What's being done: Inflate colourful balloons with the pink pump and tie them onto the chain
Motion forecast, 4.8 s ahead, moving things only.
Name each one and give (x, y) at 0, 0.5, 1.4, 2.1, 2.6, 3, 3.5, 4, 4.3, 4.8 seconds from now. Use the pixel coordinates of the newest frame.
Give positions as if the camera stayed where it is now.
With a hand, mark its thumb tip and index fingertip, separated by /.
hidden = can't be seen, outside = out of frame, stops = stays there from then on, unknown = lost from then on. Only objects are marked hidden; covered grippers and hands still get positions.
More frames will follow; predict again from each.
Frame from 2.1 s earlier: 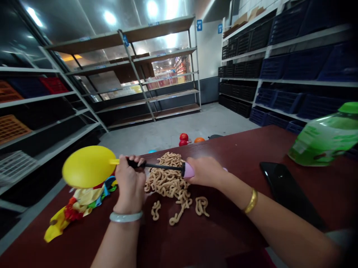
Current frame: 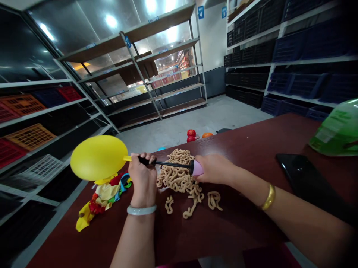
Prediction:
yellow balloon: (99, 158) (119, 158) (110, 170) (120, 154) (107, 171) (123, 150) (107, 169) (138, 166) (118, 167) (122, 165)
pink hand pump with black nozzle: (197, 168) (200, 169) (206, 160) (201, 165) (204, 165) (202, 167) (205, 161) (197, 169) stops
left hand: (140, 150)/(139, 156) (154, 152)/(156, 158) (141, 151)/(144, 157) (162, 149)/(165, 155) (149, 152)/(153, 158) (171, 153)/(174, 159) (143, 151)/(144, 156) (173, 153)/(177, 159) (148, 151)/(152, 156) (159, 152)/(163, 157)
right hand: (196, 177)/(197, 165) (199, 176)/(201, 166) (202, 168)/(205, 158) (194, 171)/(198, 160) (199, 173)/(202, 162) (193, 176)/(197, 163) (201, 169)/(205, 159) (197, 173)/(199, 165) (197, 172)/(202, 164) (197, 175)/(201, 166)

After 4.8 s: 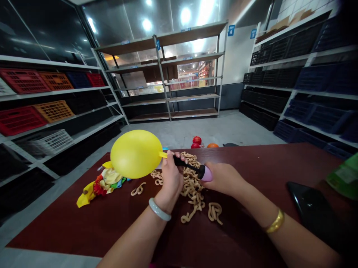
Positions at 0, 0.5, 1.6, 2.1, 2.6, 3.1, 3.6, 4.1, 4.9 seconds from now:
yellow balloon: (136, 153) (146, 154) (151, 153) (144, 138) (162, 125) (174, 125) (100, 130) (123, 133) (141, 130)
pink hand pump with black nozzle: (208, 174) (208, 173) (208, 174) (208, 175) (229, 163) (250, 171) (247, 183) stops
left hand: (172, 150)/(174, 155) (169, 149)/(171, 154) (180, 153)/(182, 156) (171, 150)/(172, 154) (158, 150)/(157, 157) (164, 146)/(163, 155) (117, 148)/(126, 151) (128, 148)/(135, 153) (152, 146)/(157, 150)
right hand: (202, 181)/(207, 173) (202, 182)/(205, 173) (201, 181)/(194, 162) (199, 181)/(194, 166) (224, 168)/(221, 158) (232, 173)/(232, 164) (210, 159)/(209, 157) unknown

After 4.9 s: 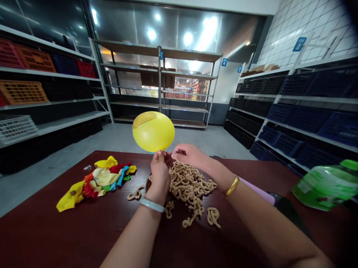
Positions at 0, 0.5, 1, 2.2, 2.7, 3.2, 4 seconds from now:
yellow balloon: (153, 132) (170, 130) (179, 134) (190, 132) (186, 132) (193, 139) (192, 145)
short beige cord: (175, 157) (175, 155) (179, 156) (170, 155) (177, 156) (185, 163) (192, 166)
left hand: (162, 149)/(165, 153) (173, 153)/(177, 156) (177, 153)/(179, 158) (181, 152)/(176, 159) (182, 154)/(177, 159) (183, 159)/(182, 163) (190, 165)/(192, 170)
right hand: (174, 154)/(175, 157) (177, 156)/(178, 157) (182, 153)/(181, 155) unknown

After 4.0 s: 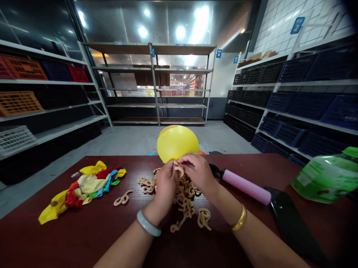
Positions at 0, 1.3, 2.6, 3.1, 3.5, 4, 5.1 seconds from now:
yellow balloon: (178, 144) (174, 141) (177, 137) (179, 137) (176, 136) (174, 136) (181, 136)
short beige cord: (178, 167) (179, 165) (177, 164) (181, 163) (190, 159) (183, 160) (181, 162)
left hand: (177, 166)/(179, 171) (178, 163)/(180, 170) (179, 164)/(179, 172) (180, 162)/(181, 168) (185, 162)/(185, 172) unknown
right hand: (182, 164)/(179, 164) (182, 163)/(180, 164) (183, 163)/(180, 162) (190, 159)/(187, 163) (198, 154)/(195, 156) (185, 153)/(182, 160) (182, 161)/(183, 162)

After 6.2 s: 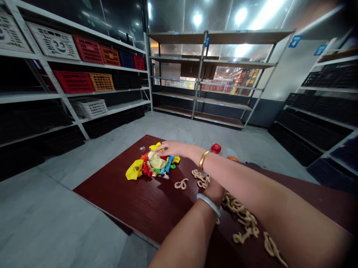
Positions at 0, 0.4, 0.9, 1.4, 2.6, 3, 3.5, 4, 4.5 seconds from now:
pink hand pump with black nozzle: outside outside outside outside (283, 198) (291, 199) (291, 199) (296, 199) (313, 211)
yellow balloon: (154, 147) (160, 139) (215, 139) (254, 155) (214, 154) (216, 154) (224, 158) (227, 159) (226, 156)
right hand: (159, 158)/(156, 153) (161, 132)/(161, 136) (225, 120)/(223, 128) (266, 135)/(263, 143) (260, 198)/(265, 192) (264, 198)/(270, 193) (264, 199)/(265, 190) (265, 198)/(263, 187) (270, 202)/(260, 189)

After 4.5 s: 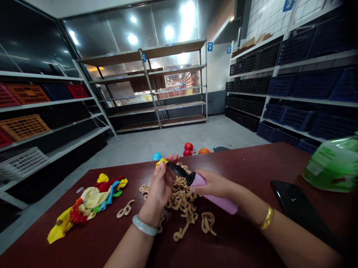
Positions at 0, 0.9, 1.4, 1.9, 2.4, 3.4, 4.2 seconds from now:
pink hand pump with black nozzle: (205, 186) (210, 186) (214, 187) (213, 187) (212, 188) (211, 187) (204, 174)
yellow balloon: (161, 162) (162, 165) (166, 166) (167, 166) (164, 166) (165, 170) (124, 173)
left hand: (163, 161)/(171, 158) (167, 162)/(172, 164) (174, 165)/(178, 164) (175, 164)/(179, 164) (175, 166)/(171, 159) (177, 165)/(179, 164) (143, 157)/(145, 161)
right hand: (193, 190)/(190, 181) (198, 191)/(196, 183) (199, 191)/(193, 183) (199, 191)/(192, 182) (200, 191)/(194, 185) (197, 195)/(191, 181) (204, 179)/(205, 171)

